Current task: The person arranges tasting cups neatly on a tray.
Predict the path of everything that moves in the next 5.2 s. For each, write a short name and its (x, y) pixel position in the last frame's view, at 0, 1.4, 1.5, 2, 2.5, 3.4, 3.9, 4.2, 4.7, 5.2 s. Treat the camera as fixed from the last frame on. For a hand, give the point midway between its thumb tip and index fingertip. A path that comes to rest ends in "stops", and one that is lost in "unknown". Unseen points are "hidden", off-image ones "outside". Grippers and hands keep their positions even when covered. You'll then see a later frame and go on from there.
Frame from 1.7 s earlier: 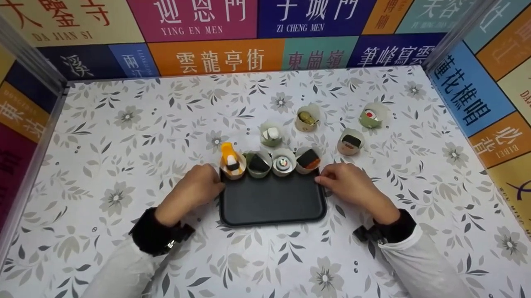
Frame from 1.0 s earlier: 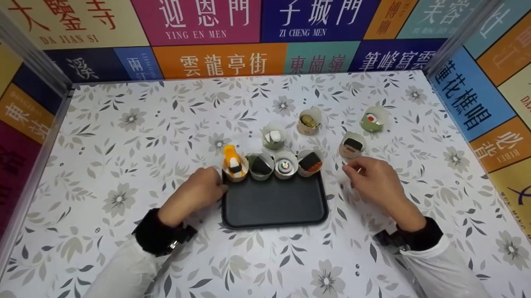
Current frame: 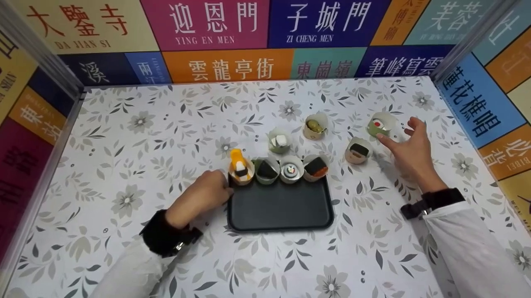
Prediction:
green paper cup with red-centered sushi roll: (381, 125) (380, 122) (380, 122) (387, 118) (392, 120) (349, 140) (303, 165) (275, 180) (248, 203) (243, 209)
right hand: (401, 122) (384, 118) (385, 119) (389, 114) (392, 116) (350, 138) (303, 162) (276, 176) (253, 200) (249, 205)

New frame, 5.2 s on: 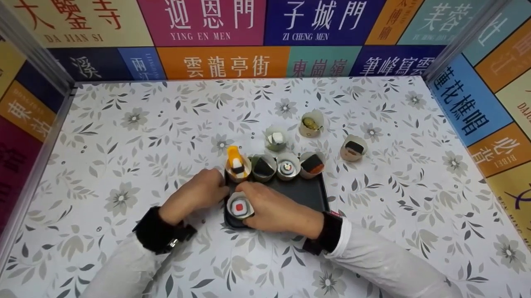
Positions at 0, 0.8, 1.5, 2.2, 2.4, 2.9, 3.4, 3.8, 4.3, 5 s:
tan paper cup with rectangular seaweed-wrapped sushi: (353, 148) (353, 148) (353, 148) (353, 148) (353, 148) (352, 147) (352, 147) (354, 147) (354, 146) (328, 159)
right hand: (246, 202) (242, 199) (282, 177) (353, 147) (356, 141) (351, 142) (354, 144) (356, 144) (354, 143) (326, 153)

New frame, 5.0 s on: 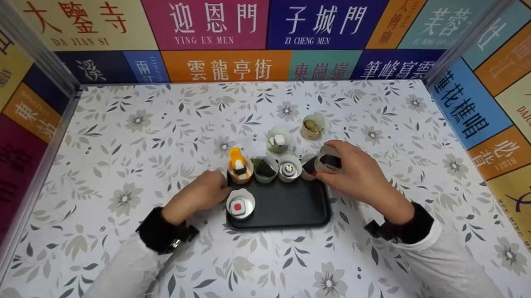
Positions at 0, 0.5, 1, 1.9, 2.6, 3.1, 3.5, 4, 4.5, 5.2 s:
tan paper cup with rectangular seaweed-wrapped sushi: (329, 161) (298, 183) (277, 197) (266, 204) (265, 208) (265, 206) stops
right hand: (328, 155) (295, 178) (277, 191) (267, 198) (265, 203) (266, 202) (271, 196) (322, 155) (333, 127) (321, 121)

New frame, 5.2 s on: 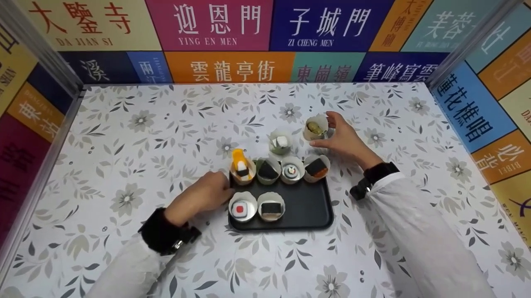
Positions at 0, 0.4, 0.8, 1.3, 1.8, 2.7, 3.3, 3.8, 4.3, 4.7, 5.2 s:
tan paper cup with yellow-green food: (315, 128) (316, 128) (316, 127) (317, 128) (317, 128) (336, 127) (335, 155) (315, 187) (302, 201) (300, 204) (299, 206)
right hand: (324, 123) (321, 125) (320, 125) (321, 127) (321, 126) (338, 125) (336, 155) (316, 185) (303, 200) stops

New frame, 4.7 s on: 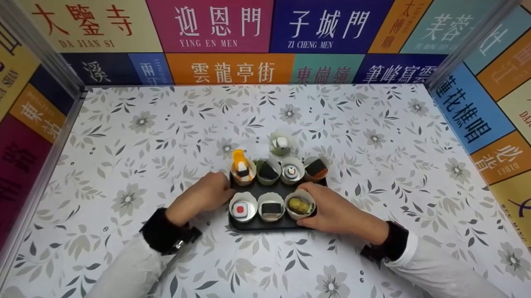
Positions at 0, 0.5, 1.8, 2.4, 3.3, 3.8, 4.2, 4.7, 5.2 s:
green paper cup with white food: (280, 143) (280, 143) (280, 143) (280, 143) (280, 143) (278, 143) (278, 143) (283, 138) (307, 138)
right hand: (302, 204) (300, 204) (331, 168) (309, 134) (285, 139) (282, 139) (283, 143) (290, 139) (308, 137)

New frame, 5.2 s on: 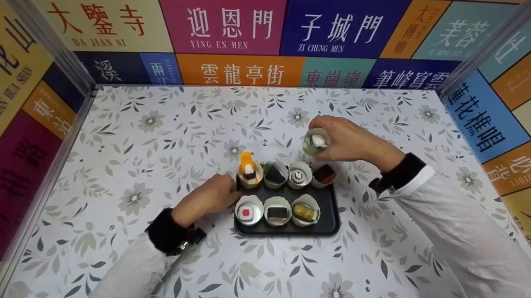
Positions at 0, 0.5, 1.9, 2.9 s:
green paper cup with white food: (316, 142) (343, 165) (331, 210) (328, 213)
right hand: (317, 142) (343, 166) (332, 210) (328, 210)

